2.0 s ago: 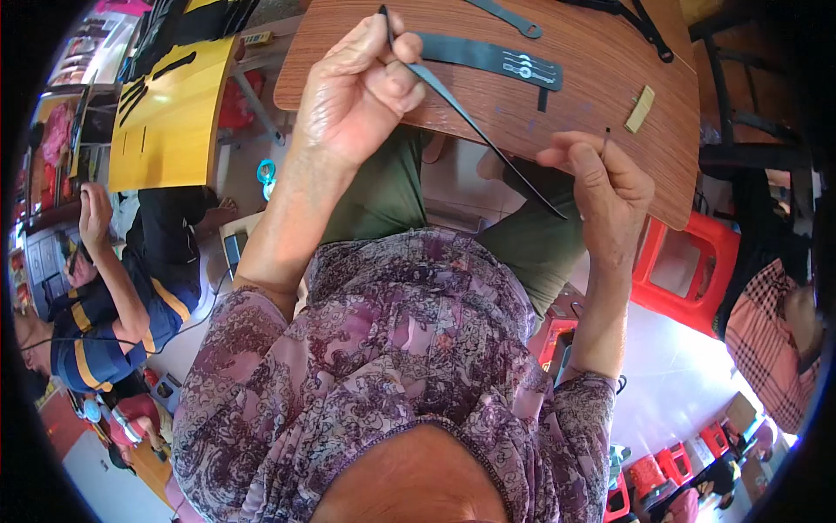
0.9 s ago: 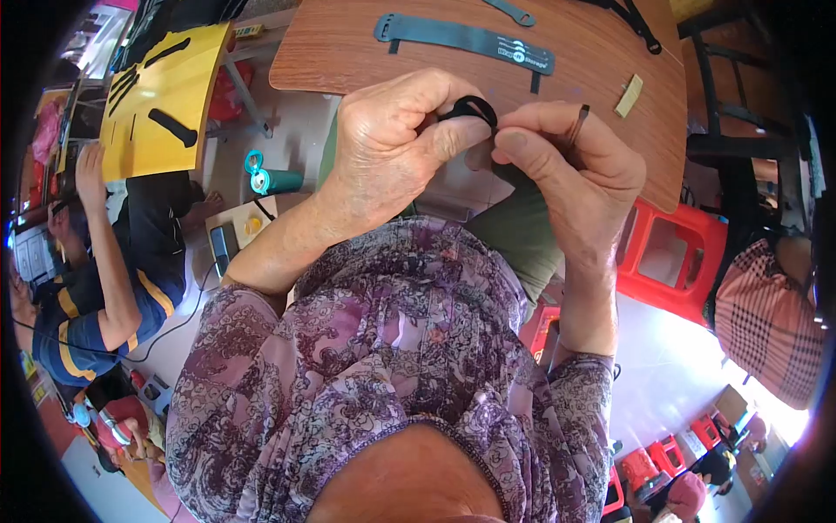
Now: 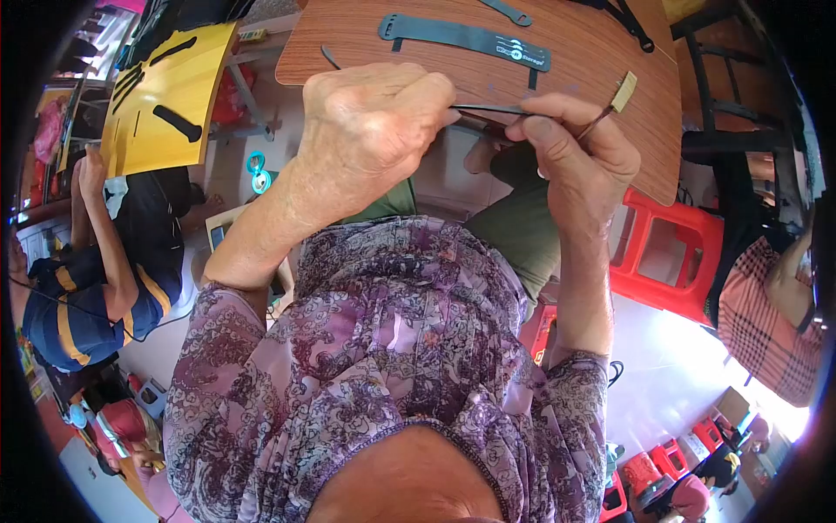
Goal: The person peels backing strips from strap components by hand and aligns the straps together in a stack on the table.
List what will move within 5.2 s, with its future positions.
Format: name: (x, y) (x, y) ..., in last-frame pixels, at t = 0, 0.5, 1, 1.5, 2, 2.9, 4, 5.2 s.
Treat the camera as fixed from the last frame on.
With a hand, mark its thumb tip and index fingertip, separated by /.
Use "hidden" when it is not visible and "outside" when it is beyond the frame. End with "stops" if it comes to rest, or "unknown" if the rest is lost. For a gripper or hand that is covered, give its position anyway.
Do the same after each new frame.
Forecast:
black hook-and-loop strap with white logo: (460, 107) (469, 132) (494, 115) (455, 50) (433, 15) (416, 28) (424, 25) (428, 23)
small screwdriver with clear blue handle: (588, 128) (606, 86) (591, 37) (556, 65) (512, 102) (521, 86) (520, 91) hidden
left hand: (441, 115)/(434, 103) (469, 121)/(469, 123) (496, 90)/(490, 120) (431, 6)/(462, 23) (425, 6)/(434, 22) (437, 36)/(449, 23) (432, 30)/(456, 37) (436, 19)/(456, 30)
right hand: (532, 120)/(530, 98) (564, 75)/(558, 60) (555, 28)/(548, 19) (491, 94)/(482, 86) (472, 104)/(474, 108) (479, 88)/(472, 88) (491, 79)/(470, 90) (489, 121)/(497, 111)

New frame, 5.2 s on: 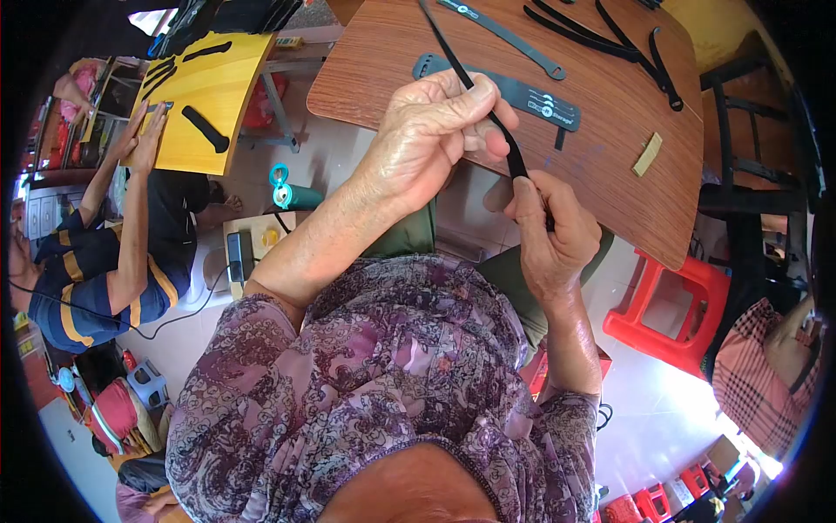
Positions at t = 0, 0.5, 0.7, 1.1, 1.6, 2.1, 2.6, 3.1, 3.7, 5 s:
black hook-and-loop strap with white logo: (468, 82) (465, 79) (470, 87) (465, 84) (457, 94) (466, 104) (478, 117) (492, 147) (487, 156) (492, 165)
small screwdriver with clear blue handle: hidden hidden hidden hidden (585, 49) (585, 56) (589, 64) (595, 74) stops
left hand: (477, 84)/(496, 95) (479, 92)/(504, 105) (484, 96)/(503, 112) (457, 83)/(467, 130) (468, 99)/(479, 133) (484, 115)/(477, 142) (478, 126)/(498, 162) (488, 155)/(507, 176) (467, 123)/(468, 111) (451, 155)/(451, 138)
right hand: (515, 188)/(523, 180) (512, 198)/(518, 189) (504, 205)/(513, 195) (600, 155)/(605, 137) (588, 59)/(592, 57) (579, 64)/(594, 56) (550, 66)/(553, 47) (541, 97)/(540, 76) (486, 169)/(493, 142) (510, 180)/(502, 150)

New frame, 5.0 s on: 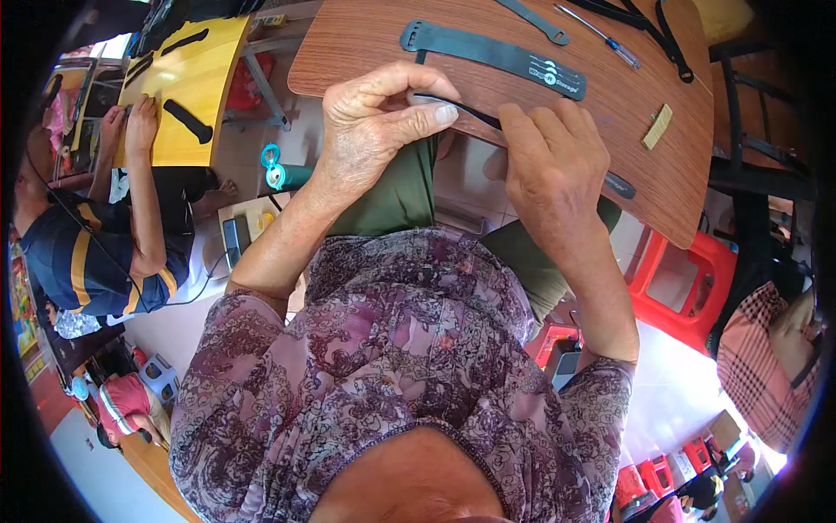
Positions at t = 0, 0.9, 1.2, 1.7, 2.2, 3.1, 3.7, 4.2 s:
black hook-and-loop strap with white logo: (496, 124) (480, 117) (481, 118) (480, 120) (470, 124) (440, 108) (426, 68) (434, 47)
left hand: (453, 113)/(452, 96) (450, 113)/(446, 104) (451, 122)/(449, 106) (439, 113)/(447, 97) (437, 103)/(437, 86) (446, 95)/(456, 76) (452, 80)/(462, 72) (466, 87)/(477, 70)
right hand: (515, 140)/(507, 108) (490, 132)/(494, 113) (492, 135)/(494, 115) (485, 135)/(495, 132) (466, 140)/(480, 139) (483, 135)/(487, 122) (489, 146)/(493, 137) (501, 134)/(487, 146)

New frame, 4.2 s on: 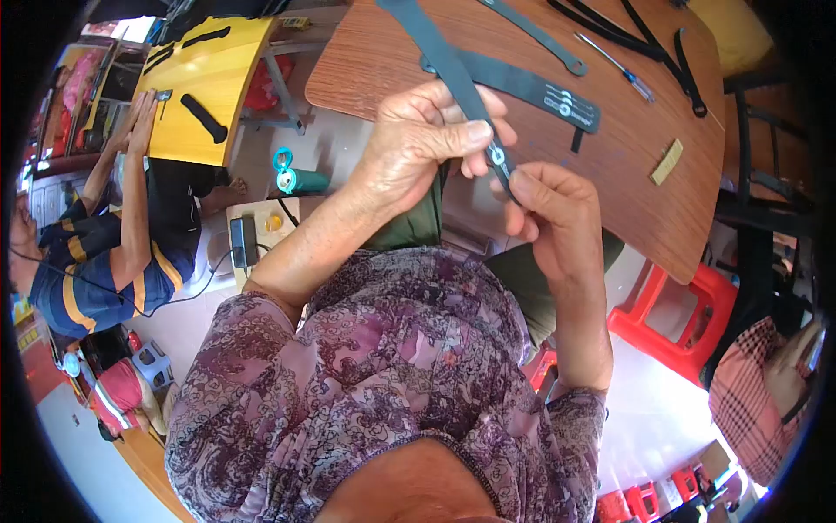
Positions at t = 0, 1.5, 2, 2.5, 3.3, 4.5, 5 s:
black hook-and-loop strap with white logo: (456, 78) (495, 177) (486, 140) (447, 105) (430, 87) (433, 83) (432, 80)
left hand: (486, 126)/(497, 105) (466, 133)/(470, 132) (427, 110)/(426, 106) (424, 94)/(426, 98) (408, 82)/(409, 88) (415, 69)/(408, 82) (417, 68)/(408, 80)
right hand: (516, 174)/(501, 184) (501, 195)/(499, 192) (504, 153)/(502, 158) (461, 107)/(463, 120) (444, 80)/(448, 99) (450, 74)/(453, 95) (451, 73)/(453, 94)

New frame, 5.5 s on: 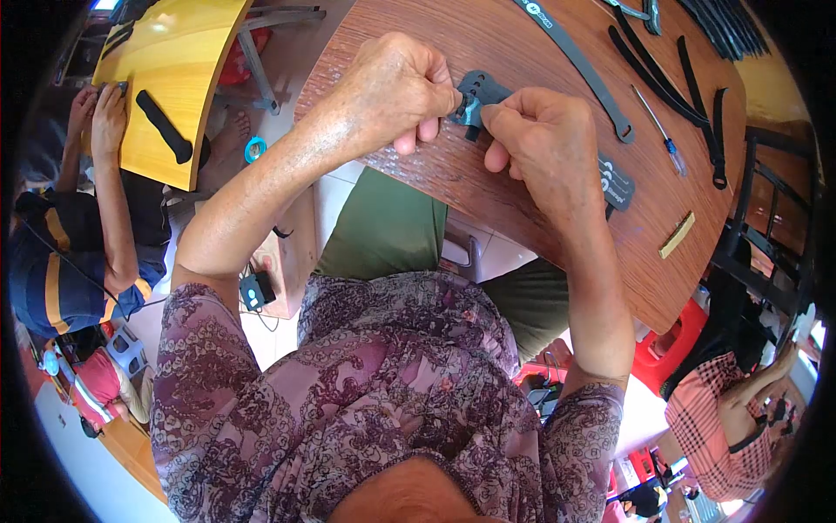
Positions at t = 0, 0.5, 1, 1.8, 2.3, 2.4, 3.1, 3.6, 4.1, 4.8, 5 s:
black hook-and-loop strap with white logo: (474, 115) (476, 115) (475, 112) (475, 111) (478, 112) (477, 112) (480, 113) (483, 114) (482, 111) (482, 109) (515, 122)
right hand: (499, 114)/(492, 134) (503, 110)/(495, 132) (500, 110)/(495, 133) (500, 109)/(494, 131) (502, 110)/(495, 131) (502, 109)/(495, 130) (506, 109)/(499, 129) (508, 111)/(500, 132) (508, 108)/(500, 132) (506, 114)/(505, 130) (543, 141)/(542, 152)

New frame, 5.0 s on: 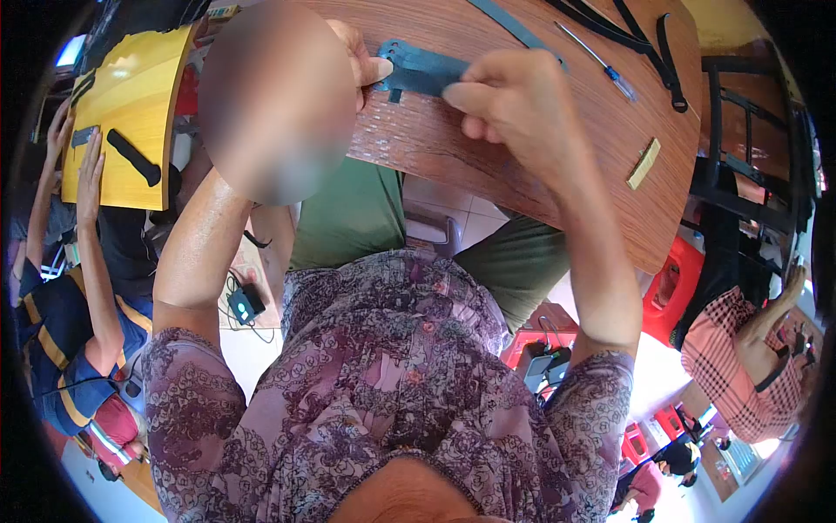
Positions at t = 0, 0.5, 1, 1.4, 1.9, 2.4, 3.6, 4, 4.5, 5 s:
black hook-and-loop strap with white logo: (428, 85) (476, 103) (473, 105) (475, 106) (472, 104) (471, 106) (474, 108) (466, 105) stops
left hand: (385, 64)/(362, 81) (378, 65)/(357, 86) (372, 65)/(353, 86) (373, 65)/(354, 87) (373, 69)/(354, 88) (373, 71)/(352, 88) (375, 72)/(352, 89) (372, 65)/(350, 73) (339, 38)/(336, 59) (489, 14)/outside
right hand: (457, 94)/(462, 106) (562, 138)/(555, 145) (564, 141)/(557, 147) (565, 138)/(560, 146) (566, 139)/(562, 144) (567, 141)/(569, 142) (583, 145)/(581, 155) (566, 137)/(575, 158) (587, 135)/(586, 151) (589, 80)/(586, 89)

